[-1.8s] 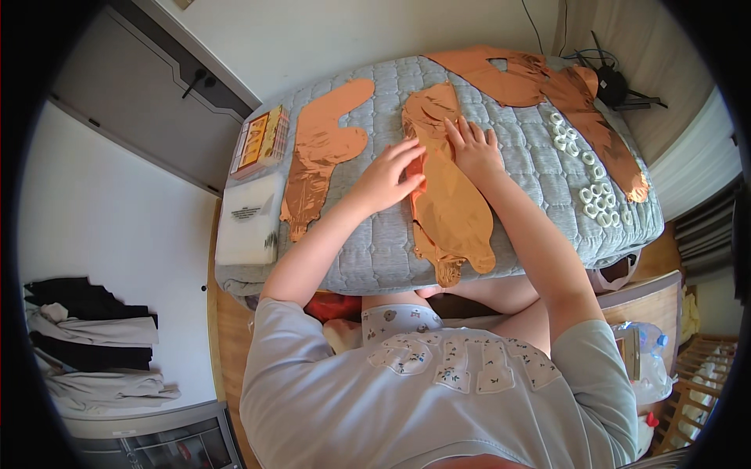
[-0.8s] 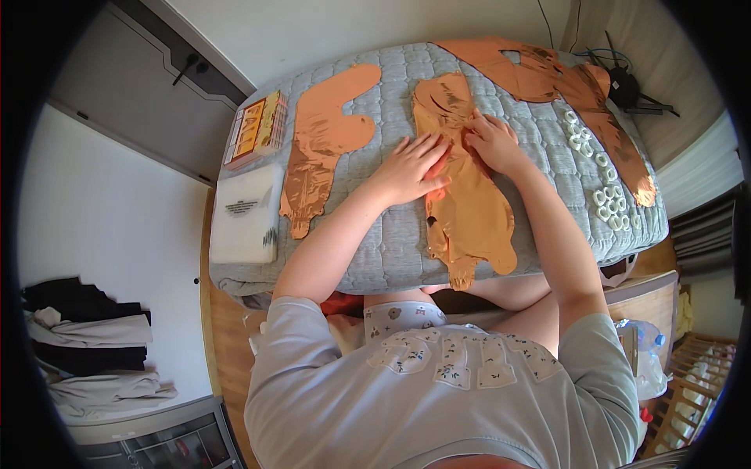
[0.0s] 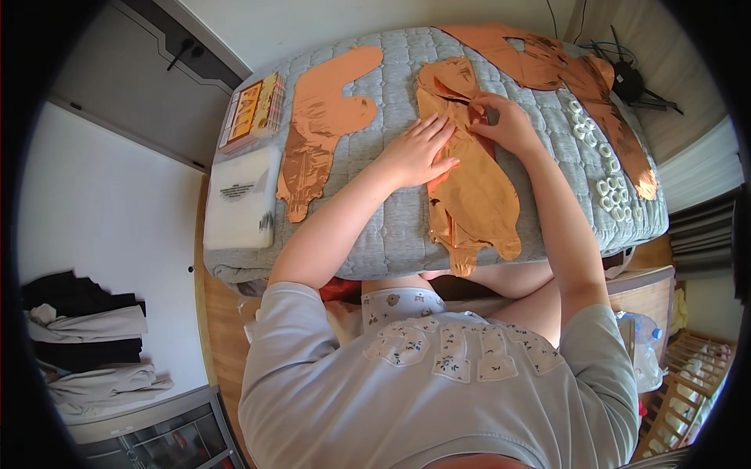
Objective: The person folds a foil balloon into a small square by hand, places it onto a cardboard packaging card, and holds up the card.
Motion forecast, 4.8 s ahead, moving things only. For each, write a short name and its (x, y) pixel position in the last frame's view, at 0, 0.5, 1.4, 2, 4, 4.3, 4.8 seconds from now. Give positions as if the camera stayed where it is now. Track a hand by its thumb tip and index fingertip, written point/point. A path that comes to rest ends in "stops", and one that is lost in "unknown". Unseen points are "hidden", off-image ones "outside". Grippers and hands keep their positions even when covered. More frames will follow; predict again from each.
left hand: (454, 162)/(452, 123) (455, 158)/(450, 119) (424, 125)/(422, 81) (455, 158)/(460, 126) (450, 177)/(470, 133) (458, 177)/(470, 133) (466, 186)/(468, 132)
right hand: (476, 121)/(477, 101) (444, 220)/(431, 189) (442, 222)/(430, 191) (440, 221)/(427, 189) (485, 214)/(473, 194) (485, 216)/(474, 197) (488, 210)/(478, 192)

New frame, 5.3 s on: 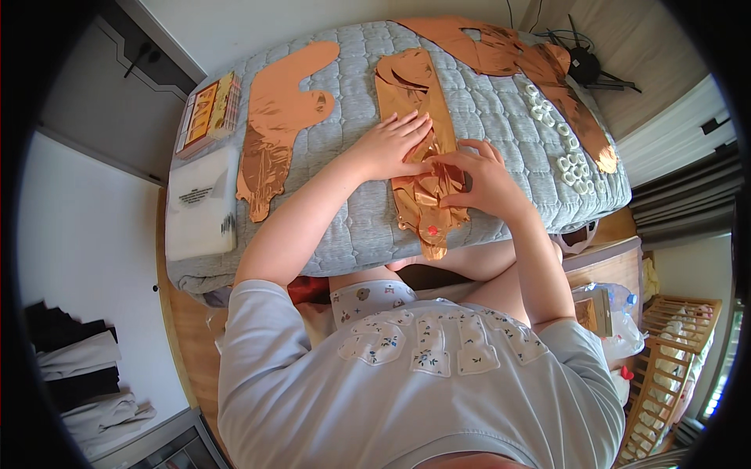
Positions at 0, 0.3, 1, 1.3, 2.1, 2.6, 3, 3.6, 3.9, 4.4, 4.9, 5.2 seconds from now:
copper foil balloon: (424, 149) (425, 149) (427, 149) (425, 155) (434, 182) (431, 185) (430, 185) (430, 148) stops
right hand: (448, 200)/(441, 163) (447, 205)/(437, 132) (472, 169)/(453, 154) (474, 184)/(450, 170) (464, 229)/(447, 212) (465, 232)/(451, 210) (460, 232)/(447, 207) (449, 187)/(452, 185) (443, 177)/(447, 174) (439, 175)/(448, 173) (459, 178)/(461, 166) (469, 199)/(471, 175)

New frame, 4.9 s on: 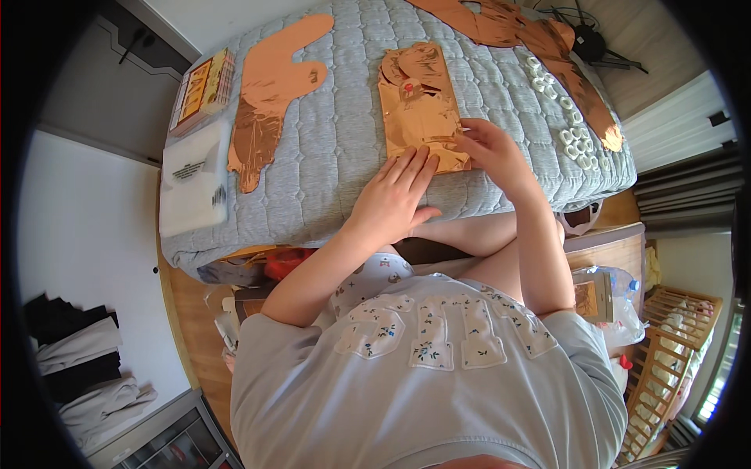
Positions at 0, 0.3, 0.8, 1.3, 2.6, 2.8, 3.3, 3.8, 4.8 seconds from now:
copper foil balloon: (422, 111) (424, 113) (423, 114) (424, 114) (426, 111) (423, 116) (421, 146) (421, 148) (421, 126)
left hand: (435, 214)/(431, 160) (435, 220)/(439, 167) (435, 220)/(442, 170) (401, 214)/(415, 174) (400, 196)/(403, 118) (396, 208)/(401, 129) (391, 207)/(397, 154) (386, 187)/(399, 152) (392, 168)/(402, 149)
right hand: (455, 146)/(457, 134) (466, 168)/(469, 144) (468, 173)/(467, 154) (464, 194)/(452, 169) (454, 191)/(457, 122) (454, 204)/(453, 131) (462, 189)/(451, 155) (457, 190)/(444, 151) (447, 168)/(439, 144)

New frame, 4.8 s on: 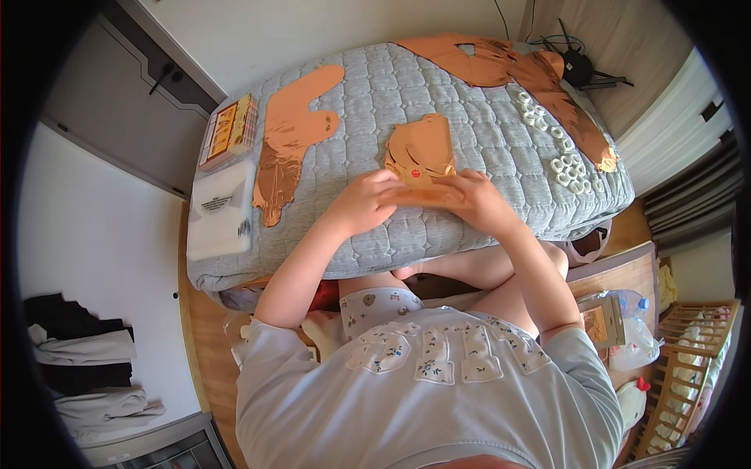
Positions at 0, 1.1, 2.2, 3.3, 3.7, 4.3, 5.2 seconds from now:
copper foil balloon: (421, 168) (420, 152) (427, 154) (428, 155) (419, 155) (418, 156) (425, 152)
left hand: (397, 207)/(406, 190) (408, 167)/(396, 121) unknown
right hand: (446, 205)/(438, 184) (438, 158)/(452, 155) (460, 185)/(460, 157) (449, 189)/(442, 140) stops

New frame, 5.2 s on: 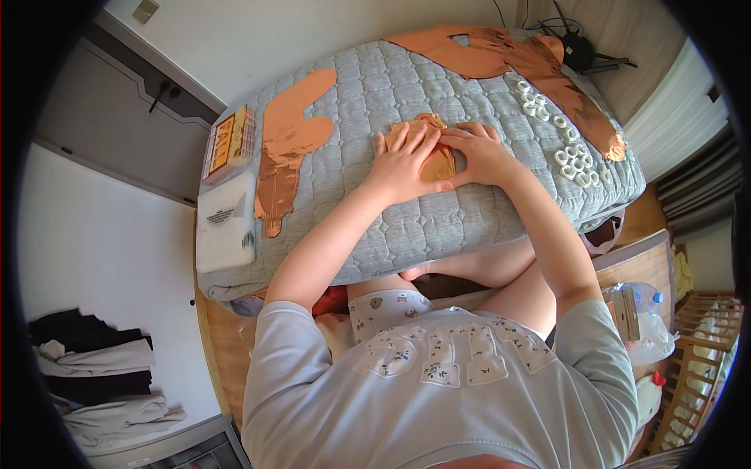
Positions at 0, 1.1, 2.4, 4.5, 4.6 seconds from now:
copper foil balloon: (424, 151) (424, 152) (423, 154) (414, 189) (412, 188)
left hand: (447, 190)/(433, 132) (446, 182)/(439, 135) (442, 182)/(430, 129) (407, 177)/(417, 145) (406, 177)/(416, 145)
right hand: (445, 189)/(437, 137) (470, 136)/(451, 129) (456, 191)/(435, 124) (438, 161)/(425, 150) (435, 160)/(422, 150)

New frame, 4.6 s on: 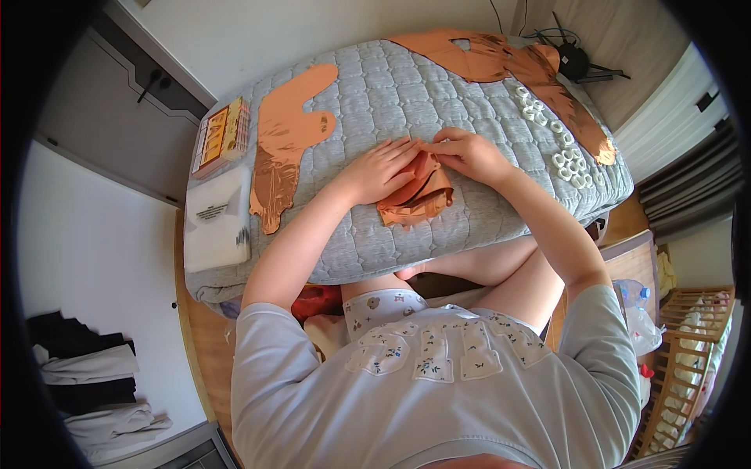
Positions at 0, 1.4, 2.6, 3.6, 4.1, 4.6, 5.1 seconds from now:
left hand: (410, 176)/(420, 144) (411, 175)/(421, 145) (408, 167)/(421, 141) (421, 170)/(431, 137) (421, 168)/(425, 132) stops

